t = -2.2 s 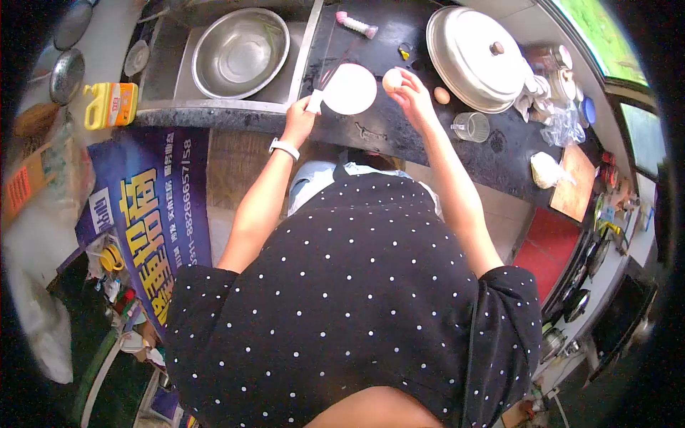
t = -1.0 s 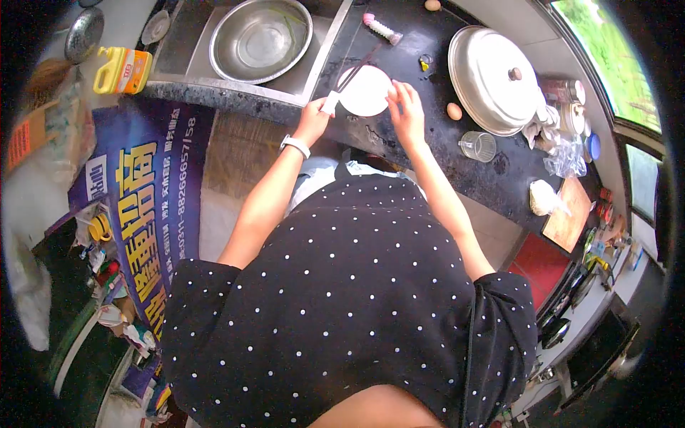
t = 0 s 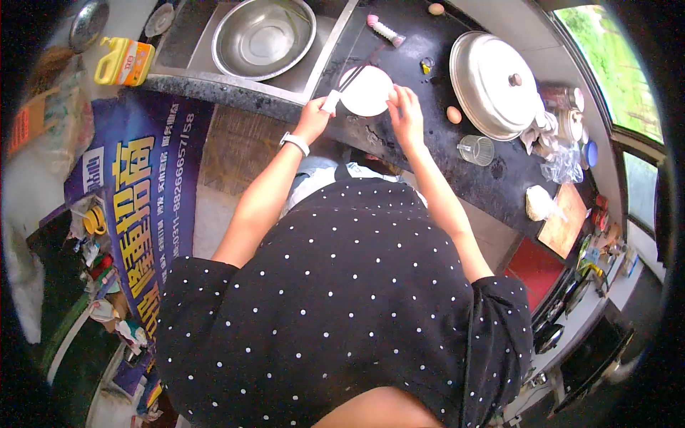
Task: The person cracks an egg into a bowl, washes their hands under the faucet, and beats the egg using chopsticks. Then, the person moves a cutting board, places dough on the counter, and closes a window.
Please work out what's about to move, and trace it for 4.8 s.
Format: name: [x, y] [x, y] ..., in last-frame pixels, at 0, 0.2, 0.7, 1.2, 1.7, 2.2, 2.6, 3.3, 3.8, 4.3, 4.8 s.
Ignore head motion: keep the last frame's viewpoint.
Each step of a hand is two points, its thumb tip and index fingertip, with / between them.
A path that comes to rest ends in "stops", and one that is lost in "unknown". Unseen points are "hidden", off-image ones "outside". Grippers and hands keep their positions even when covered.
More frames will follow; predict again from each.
brown egg: [394, 95] [392, 98] [385, 88] [374, 84] [374, 84] [370, 83] [369, 82] [366, 76] [393, 76] hidden hidden
pair of dark chopsticks: [352, 76] [352, 75] [342, 71] [340, 72] [340, 73] [340, 73] [341, 74] [339, 73] [339, 72] [338, 74] [347, 74]
right hand: [392, 102]/[399, 87] [389, 104]/[396, 89] [387, 75]/[381, 82] [365, 85]/[377, 76] [366, 86]/[378, 79] [364, 87]/[375, 81] [361, 86]/[371, 77] [363, 72]/[364, 64] [405, 63]/[392, 66] [621, 81]/[618, 79] [467, 99]/[473, 91]

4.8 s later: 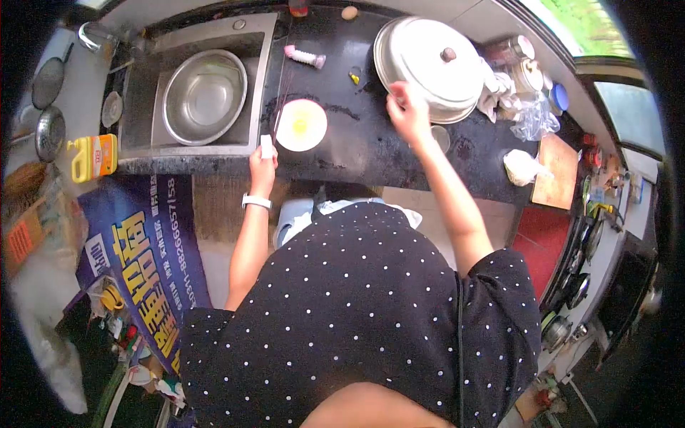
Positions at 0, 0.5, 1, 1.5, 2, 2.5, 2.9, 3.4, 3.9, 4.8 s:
brown egg: [397, 113] [397, 113] [398, 110] [391, 114] [331, 119] [328, 119] [330, 112] [311, 111] [308, 109] [293, 108]
small white rectangular device: [267, 147] [262, 160] [265, 155] stops
right hand: [394, 99]/[398, 88] [385, 126]/[394, 107] [382, 123]/[397, 106] [380, 118]/[393, 107] [328, 128]/[326, 109] [327, 126]/[325, 109] [325, 123]/[324, 105] [304, 101]/[300, 108] [295, 113]/[308, 108] [277, 117]/[295, 105]

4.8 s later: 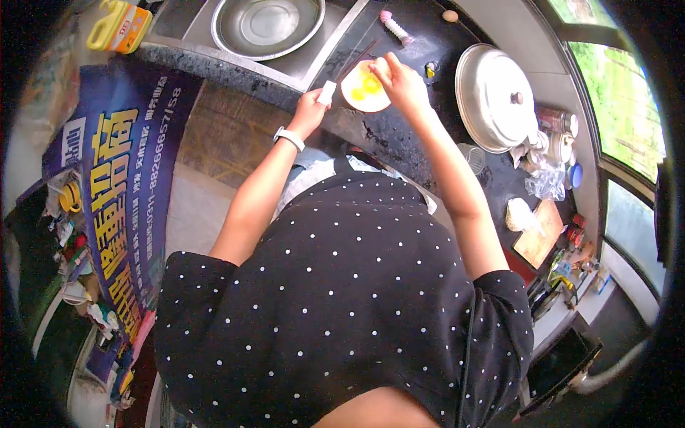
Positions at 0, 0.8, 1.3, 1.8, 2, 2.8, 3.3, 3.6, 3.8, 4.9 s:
brown egg: [379, 67] [404, 83] hidden hidden hidden hidden hidden hidden hidden hidden
pair of dark chopsticks: [346, 67] [349, 70] [350, 73] [293, 53] [262, 23] [174, 14] [180, 6] [182, 7] [182, 6] [171, 4]
small white rectangular device: [326, 93] [327, 95] [328, 98] [279, 81] [237, 56] [152, 47] [156, 35] [159, 34] [160, 32] [150, 31]
left hand: [329, 92]/[328, 104] [329, 95]/[328, 107] [332, 94]/[330, 110] [281, 76]/[284, 96] [239, 51]/[242, 69] [153, 42]/[155, 57] [158, 30]/[159, 45] [161, 29]/[161, 45] [162, 27]/[161, 42] [152, 27]/[152, 40]
right hand: [370, 68]/[388, 67] [412, 70]/[399, 74] [639, 105]/[635, 103] outside outside outside outside outside outside outside

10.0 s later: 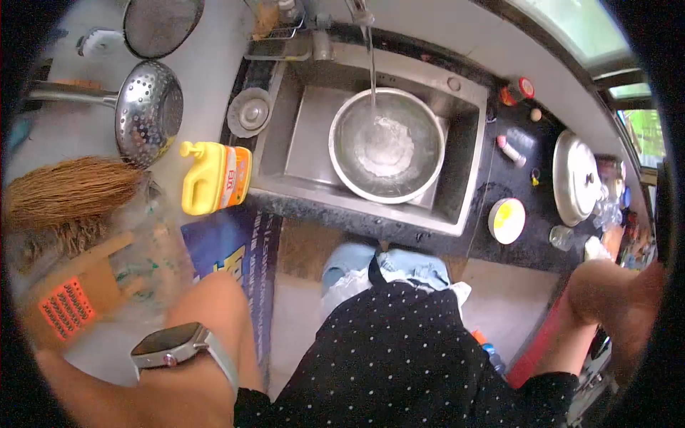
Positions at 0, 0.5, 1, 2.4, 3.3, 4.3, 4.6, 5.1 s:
pair of dark chopsticks: hidden hidden hidden hidden hidden [300, 159] [307, 151] [289, 151]
small white rectangular device: hidden hidden hidden hidden hidden [286, 208] [289, 196] [276, 196]
right hand: [608, 240]/[614, 219] [480, 276]/[488, 273] [455, 305]/[464, 307] [456, 237]/[463, 235] unknown

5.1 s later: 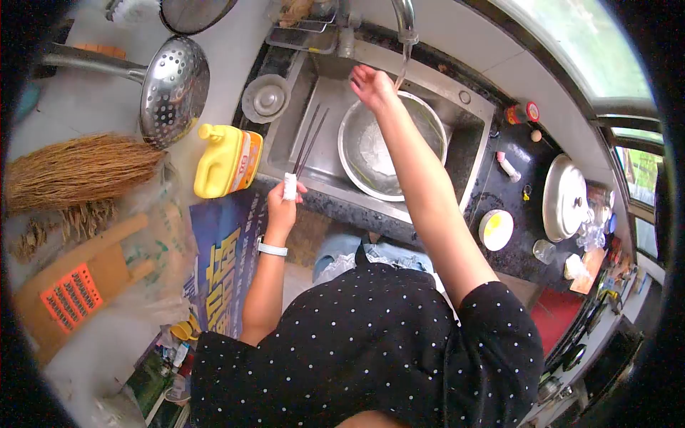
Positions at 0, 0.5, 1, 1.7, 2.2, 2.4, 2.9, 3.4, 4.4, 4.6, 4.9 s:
pair of dark chopsticks: [307, 144] [298, 153] [323, 151] [354, 168] [458, 213] [484, 249] [526, 260] [524, 258] [518, 262] stops
small white rectangular device: [290, 186] [280, 193] [299, 189] [326, 205] [428, 241] [477, 282] [509, 294] [494, 277] [477, 273] stops
left hand: [292, 178]/[301, 191] [283, 185]/[294, 197] [304, 183]/[311, 194] [333, 200]/[334, 211] [437, 241]/[431, 238] [493, 279]/[489, 263] [520, 288]/[514, 278] [501, 274]/[500, 269] [483, 271]/[482, 268] stops
right hand: [366, 69]/[359, 64] [363, 125]/[363, 125] [380, 166]/[383, 154] [399, 189]/[403, 174] [434, 232]/[438, 220] [483, 248]/[486, 244] [526, 258]/[527, 255] [525, 257]/[523, 256] [521, 259]/[520, 258] stops

